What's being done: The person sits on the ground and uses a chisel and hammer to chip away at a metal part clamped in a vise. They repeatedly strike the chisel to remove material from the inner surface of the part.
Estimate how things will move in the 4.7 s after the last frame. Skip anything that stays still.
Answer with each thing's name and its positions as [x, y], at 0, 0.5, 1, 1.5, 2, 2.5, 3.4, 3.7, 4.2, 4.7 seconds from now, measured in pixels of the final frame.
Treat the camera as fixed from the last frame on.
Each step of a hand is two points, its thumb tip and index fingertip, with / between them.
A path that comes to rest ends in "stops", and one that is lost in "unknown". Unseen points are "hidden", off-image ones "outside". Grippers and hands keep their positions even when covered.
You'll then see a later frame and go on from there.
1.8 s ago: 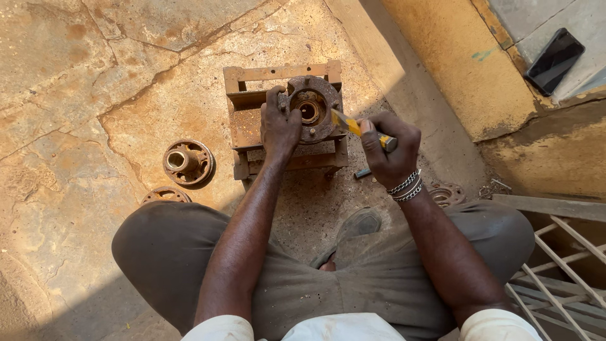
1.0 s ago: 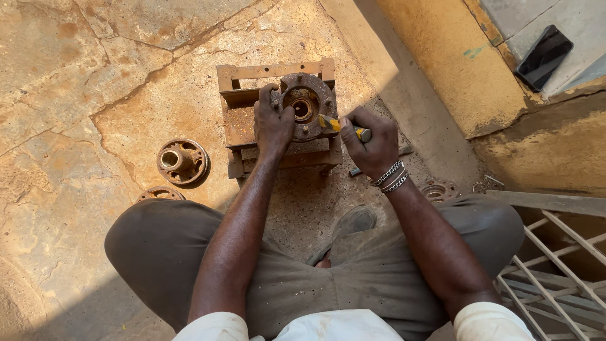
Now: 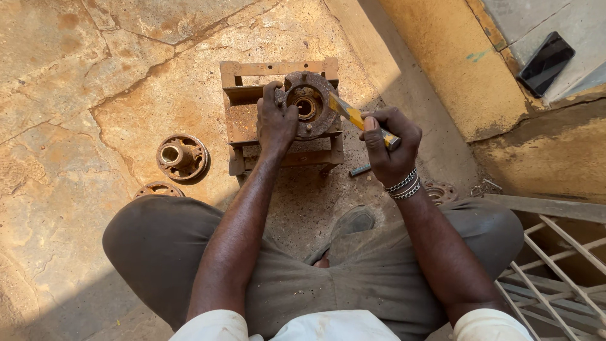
yellow steel chisel: [362, 120] [359, 134] [347, 136] [358, 130] [358, 134] [345, 135] [372, 131] [354, 132] [344, 136] [351, 136]
left hand: [289, 112]/[277, 87] [289, 111]/[277, 87] [289, 115]/[277, 90] [289, 114]/[277, 90] [289, 113]/[277, 88] [289, 111]/[276, 86] [296, 118]/[258, 85] [295, 116]/[278, 93] [299, 115]/[279, 88] [299, 117]/[280, 94]
right hand: [361, 120]/[359, 123] [360, 123]/[358, 128] [354, 128]/[354, 132] [355, 131]/[352, 131] [361, 131]/[355, 131] [349, 128]/[349, 134] [376, 131]/[368, 128] [354, 129]/[350, 128] [347, 132]/[350, 136] [350, 136]/[350, 137]

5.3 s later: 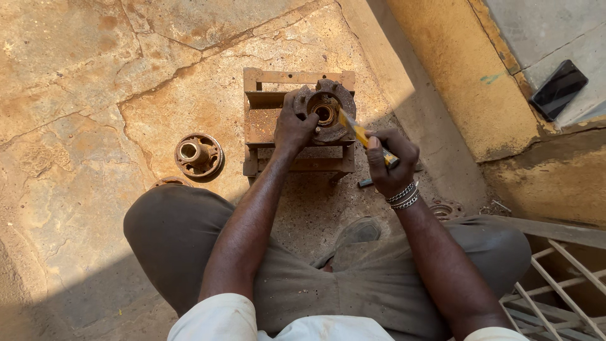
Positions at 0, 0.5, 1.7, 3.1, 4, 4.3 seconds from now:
yellow steel chisel: [366, 139] [374, 133] [375, 127] [361, 137] [359, 130] [368, 139]
right hand: [365, 135]/[365, 137] [376, 131]/[373, 135] [376, 127]/[372, 129] [364, 131]/[365, 132] [365, 128]/[366, 132] [369, 130]/[369, 135]

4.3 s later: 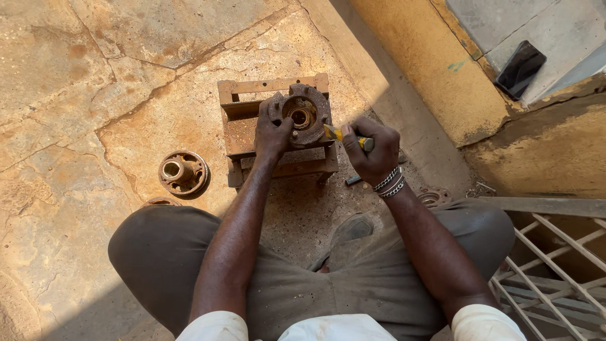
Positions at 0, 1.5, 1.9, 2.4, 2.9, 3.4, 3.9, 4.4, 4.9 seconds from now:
yellow steel chisel: [347, 137] [350, 133] [353, 125] [345, 134] [338, 135] [353, 129] [351, 134] [341, 138] [345, 136]
left hand: [289, 118]/[273, 98] [290, 115]/[272, 91] [289, 115]/[272, 94] [290, 116]/[272, 94] [291, 120]/[266, 106] [290, 122]/[254, 102] [291, 119]/[261, 91] stops

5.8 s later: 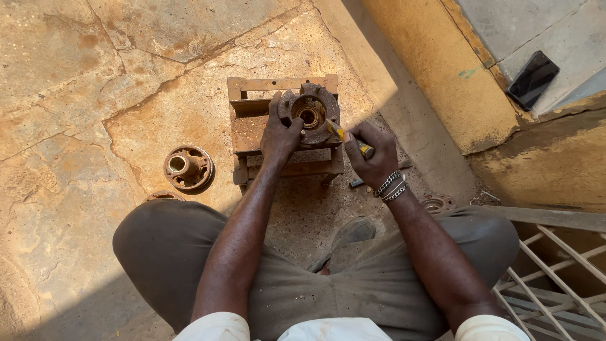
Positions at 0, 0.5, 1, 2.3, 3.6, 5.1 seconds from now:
yellow steel chisel: [349, 138] [367, 136] [362, 141] [358, 134] [357, 139] [342, 142]
right hand: [355, 132]/[355, 135] [363, 134]/[363, 139] [359, 130]/[362, 138] [354, 133]/[356, 136] [357, 132]/[362, 138] [342, 137]/[347, 142]

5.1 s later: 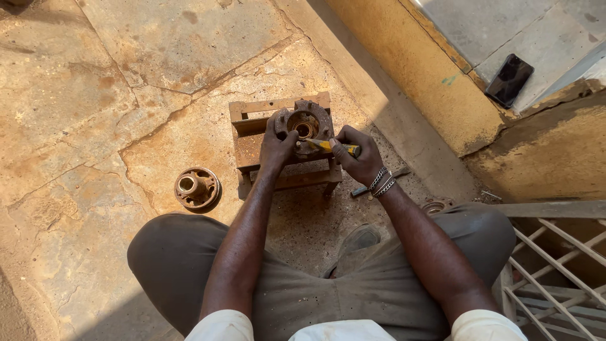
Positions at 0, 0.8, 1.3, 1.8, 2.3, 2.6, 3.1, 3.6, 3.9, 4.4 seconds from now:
yellow steel chisel: [330, 146] [354, 205] [349, 211] [344, 215] [345, 171] [351, 111] [343, 120] [333, 132] [323, 148] [318, 151]
rusty metal hub with studs: [305, 128] [311, 149] [309, 151] [307, 131] [304, 141] [309, 136] [299, 132] [299, 137] stops
left hand: [296, 133]/[277, 112] [298, 183]/[289, 143] [332, 193]/[324, 154] [299, 136]/[280, 115] [296, 139]/[261, 120] [300, 130]/[285, 111] [306, 124]/[286, 101] [288, 112]/[286, 107] [285, 113]/[286, 108] [281, 113]/[282, 105]
right hand: [330, 141]/[336, 146] [350, 224]/[353, 214] [345, 233]/[345, 219] [342, 236]/[342, 224] [346, 182]/[341, 169] [348, 115]/[350, 105] [347, 119]/[350, 118] [338, 142]/[338, 130] [317, 152]/[321, 144] [318, 151]/[322, 150]

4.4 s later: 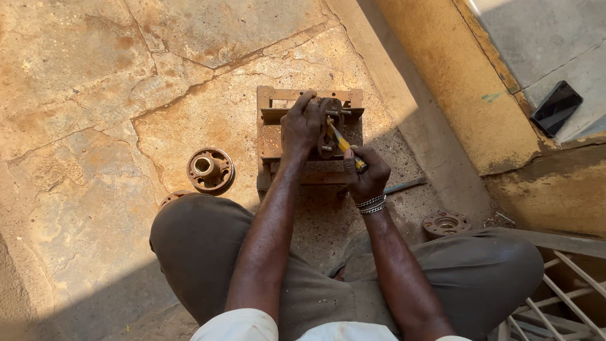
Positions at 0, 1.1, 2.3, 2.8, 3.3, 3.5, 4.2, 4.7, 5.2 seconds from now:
yellow steel chisel: [347, 147] [351, 139] [343, 142] [348, 140] [344, 141] [352, 134] [359, 140] [351, 140] [356, 142]
right hand: [346, 147]/[350, 146] [354, 142]/[360, 145] [345, 144]/[351, 140] [353, 132]/[344, 132] [348, 140]/[346, 135] [351, 146]/[352, 138] [354, 141]/[353, 142] [350, 143]/[351, 137] [350, 139]/[356, 141]

